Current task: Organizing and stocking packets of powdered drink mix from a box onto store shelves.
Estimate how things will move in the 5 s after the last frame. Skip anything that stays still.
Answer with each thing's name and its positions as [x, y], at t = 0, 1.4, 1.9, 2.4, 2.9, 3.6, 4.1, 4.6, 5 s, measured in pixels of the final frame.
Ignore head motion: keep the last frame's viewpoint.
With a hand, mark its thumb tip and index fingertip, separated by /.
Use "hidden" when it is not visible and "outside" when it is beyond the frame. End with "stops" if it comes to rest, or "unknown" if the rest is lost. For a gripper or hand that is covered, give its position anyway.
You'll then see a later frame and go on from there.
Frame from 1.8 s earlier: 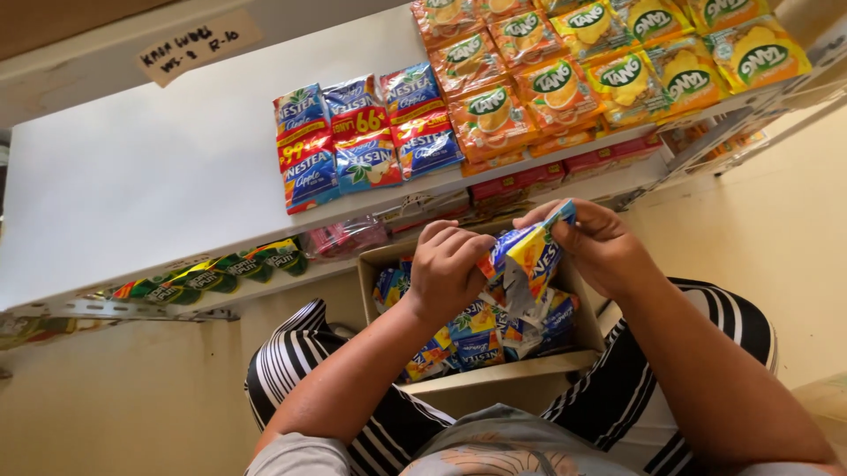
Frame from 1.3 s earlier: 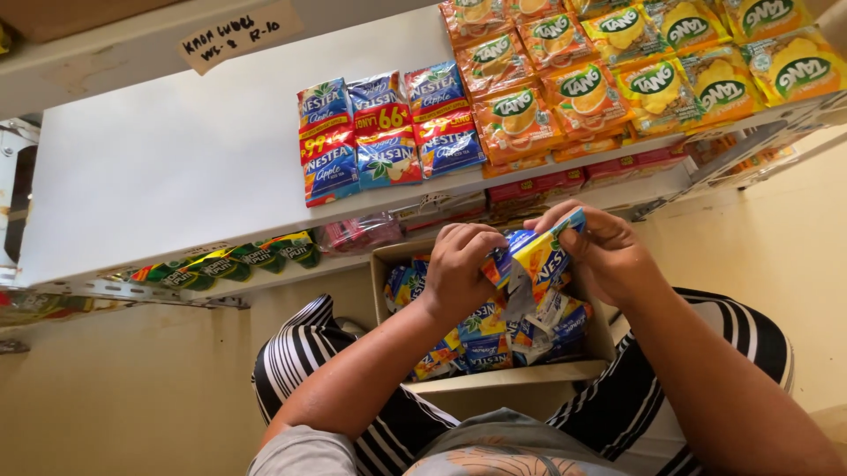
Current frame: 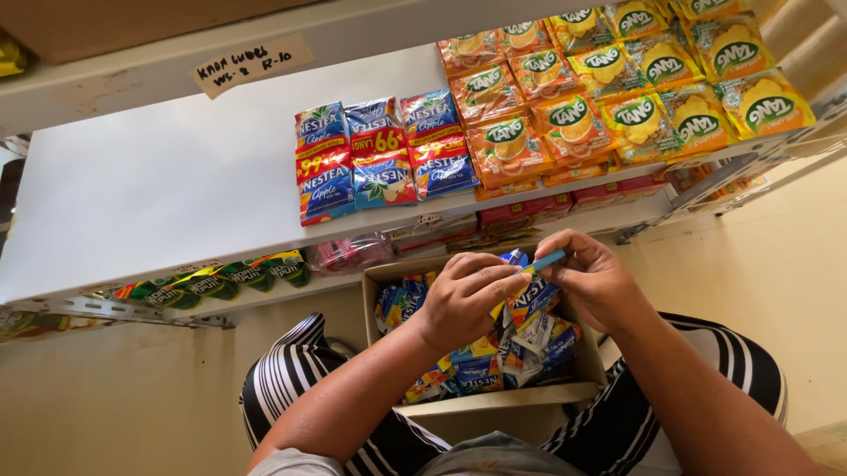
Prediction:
blue Nestea Lemon sachet strip: [532, 284] [538, 290] [546, 307] [531, 282] [555, 241] [438, 170] [428, 137] [434, 128] [425, 117]
left hand: [501, 298]/[528, 279] [499, 292]/[501, 268] [481, 247]/[478, 232] [527, 265]/[528, 253] [536, 279]/[520, 242] [425, 137]/[417, 121] [407, 68]/[402, 60] [403, 82]/[382, 62] [463, 107]/[434, 78]
right hand: [549, 271]/[546, 254] [597, 257]/[595, 258] [643, 284]/[639, 284] [549, 266]/[554, 261] [605, 216]/[609, 212] [480, 248]/[477, 203] [463, 213]/[471, 165] [461, 228]/[481, 164] [454, 231]/[476, 162]

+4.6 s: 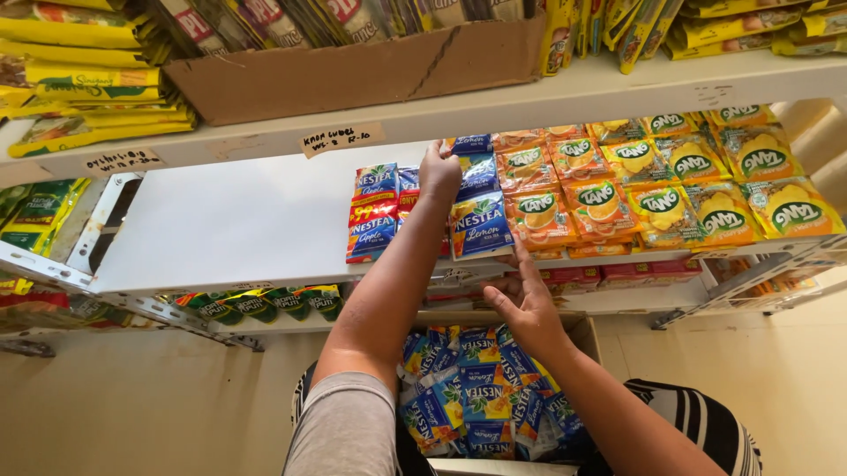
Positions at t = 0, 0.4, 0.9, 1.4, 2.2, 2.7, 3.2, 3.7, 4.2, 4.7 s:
blue Nestea Lemon sachet strip: [476, 198] [470, 188] [474, 188] [458, 186] [473, 267] [463, 345] [466, 400] [472, 405] [471, 400] [476, 399]
red and blue Nestea Apple pack: [373, 212] [373, 212] [373, 212] [373, 212] [373, 212] [371, 203] [371, 161] [407, 199] [418, 188] [460, 185]
red and blue Nestea Apple pack: [408, 192] [408, 192] [408, 192] [408, 192] [408, 192] [408, 192] [408, 192] [408, 192] [456, 256] [508, 258]
left hand: [455, 156]/[440, 139] [504, 184]/[482, 157] [481, 175]/[461, 154] [455, 174]/[442, 176] [461, 263]/[445, 231] [392, 213]/[342, 172] [392, 174]/[340, 139] [402, 192]/[385, 185] [409, 185]/[392, 187] [437, 175]/[429, 169]
right hand: [489, 289]/[514, 235] [482, 291]/[509, 232] [490, 283]/[506, 235] [499, 276]/[493, 239] [497, 269]/[472, 265] [475, 352]/[452, 303] [468, 409]/[432, 366] [472, 408]/[435, 366] [469, 403]/[440, 363] [471, 404]/[441, 360]

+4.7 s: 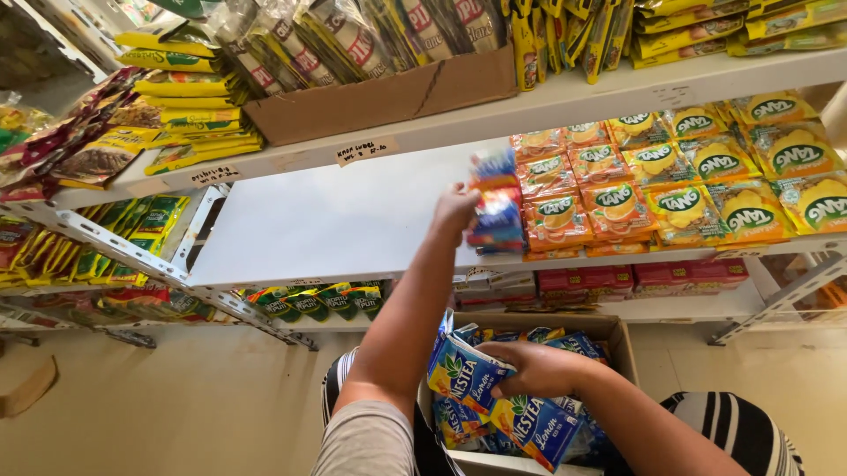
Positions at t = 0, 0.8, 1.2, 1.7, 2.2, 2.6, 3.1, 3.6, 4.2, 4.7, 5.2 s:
blue Nestea Lemon sachet strip: [500, 394] [485, 350] [460, 327] [446, 259] [431, 243] [427, 209] [443, 204] [430, 220] stops
blue Nestea Lemon sachet strip: hidden hidden hidden hidden hidden hidden hidden hidden [538, 356] [556, 316] [581, 318]
left hand: [478, 188]/[471, 184] [412, 311]/[443, 333] [429, 283]/[441, 273] [426, 214]/[421, 205] [438, 282]/[424, 266] [432, 238]/[417, 226] [452, 234]/[421, 223] [471, 297]/[471, 291] [531, 365]/[513, 349] [530, 312]/[527, 287] [554, 365]/[555, 334]
right hand: [495, 398]/[472, 357] [495, 360]/[480, 316] [478, 347]/[473, 304] [478, 318]/[473, 299] [470, 306]/[463, 281] [476, 318]/[470, 294] [477, 333]/[473, 314] [558, 346]/[560, 329] [544, 382]/[550, 361] [569, 313]/[565, 290] [621, 303]/[613, 283]

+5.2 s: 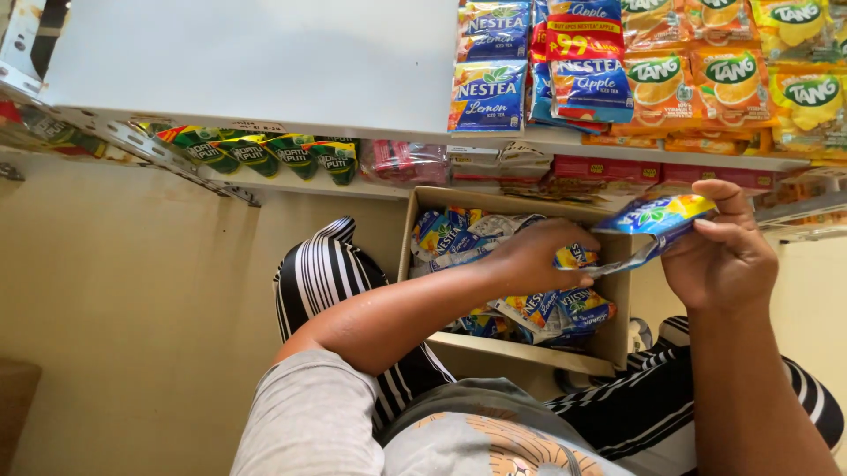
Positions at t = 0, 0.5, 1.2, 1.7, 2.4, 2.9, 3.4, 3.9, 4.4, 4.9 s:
blue Nestea Lemon sachet strip: [642, 231] [610, 228] [614, 210] [543, 202] outside [488, 16] outside outside outside [492, 54]
left hand: [589, 280]/[594, 244] [587, 249]/[576, 237] [610, 283]/[612, 265] [545, 202]/[529, 176] outside [480, 45]/[464, 6] [517, 64]/[498, 5] [508, 122]/[521, 26] [518, 104]/[508, 17] [534, 123]/[523, 33]
right hand: [706, 222]/[706, 195] [632, 220]/[641, 194] [640, 220]/[637, 200] [611, 245]/[599, 218] [570, 253]/[568, 212] [557, 278]/[554, 214] [550, 283]/[544, 224] [550, 287]/[542, 232] [551, 289]/[541, 236] [562, 287]/[552, 239]

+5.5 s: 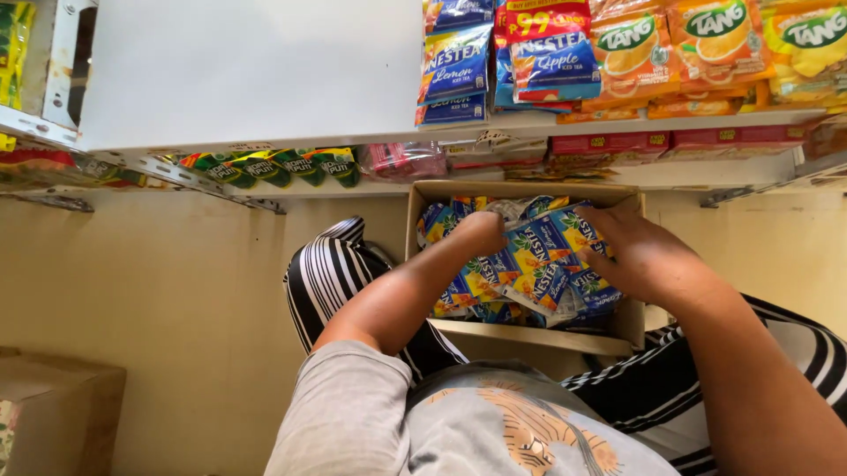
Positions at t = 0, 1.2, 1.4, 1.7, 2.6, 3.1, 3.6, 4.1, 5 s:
blue Nestea Lemon sachet strip: [523, 251] [559, 257] [556, 251] [559, 246] [354, 226] [412, 246] [388, 239] [492, 236] [534, 200]
left hand: [505, 242]/[493, 238] [549, 251]/[543, 231] [575, 237]/[567, 226] [575, 219]/[577, 211] [193, 152]/[220, 156] [297, 162]/[331, 188] [239, 162]/[267, 184] [391, 141]/[413, 132] [520, 147]/[524, 137]
right hand: [587, 257]/[584, 207] [609, 231]/[581, 222] [597, 228]/[578, 216] [587, 213]/[560, 194] [524, 310]/[513, 302] [495, 281]/[492, 223] [517, 297]/[504, 271] [577, 240]/[563, 200] [569, 206]/[530, 191]

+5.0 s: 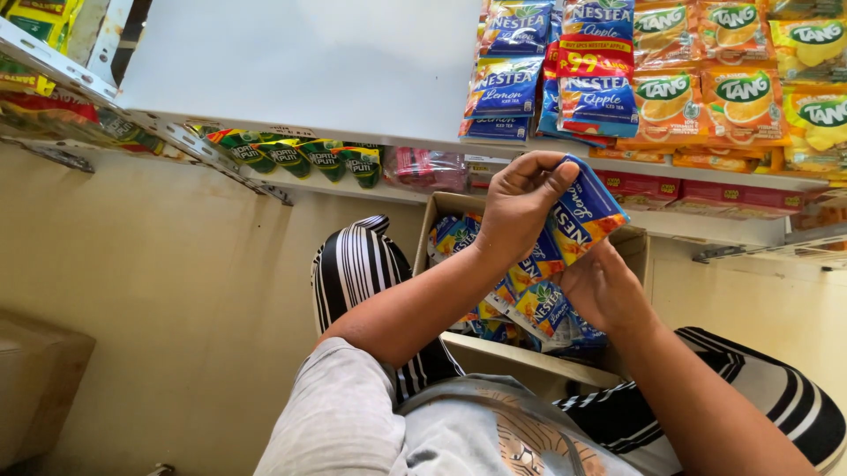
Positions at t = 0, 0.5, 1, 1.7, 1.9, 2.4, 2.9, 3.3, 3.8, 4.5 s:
blue Nestea Lemon sachet strip: [569, 222] [603, 212] [611, 219] [427, 59] [434, 58] [448, 47] [449, 92] stops
blue Nestea Lemon sachet strip: [532, 307] [532, 307] [532, 307] [532, 307] [532, 307] [532, 307] [532, 307] [537, 304] [549, 292] [586, 287]
left hand: [567, 170]/[571, 163] [603, 218]/[576, 142] [607, 218]/[598, 195] [424, 29]/[410, 24] [429, 42]/[416, 42] [429, 39]/[418, 34] [544, 268]/[552, 248] [496, 299]/[514, 273] [558, 284]/[556, 271] [561, 219]/[574, 208]
right hand: [597, 235]/[560, 216] [589, 245]/[594, 220] [610, 241]/[633, 198] [542, 288]/[543, 222] [535, 299]/[535, 233] [532, 317]/[521, 252] [580, 297]/[581, 255] [586, 300]/[587, 255] [571, 308]/[570, 267] [624, 254]/[616, 248]

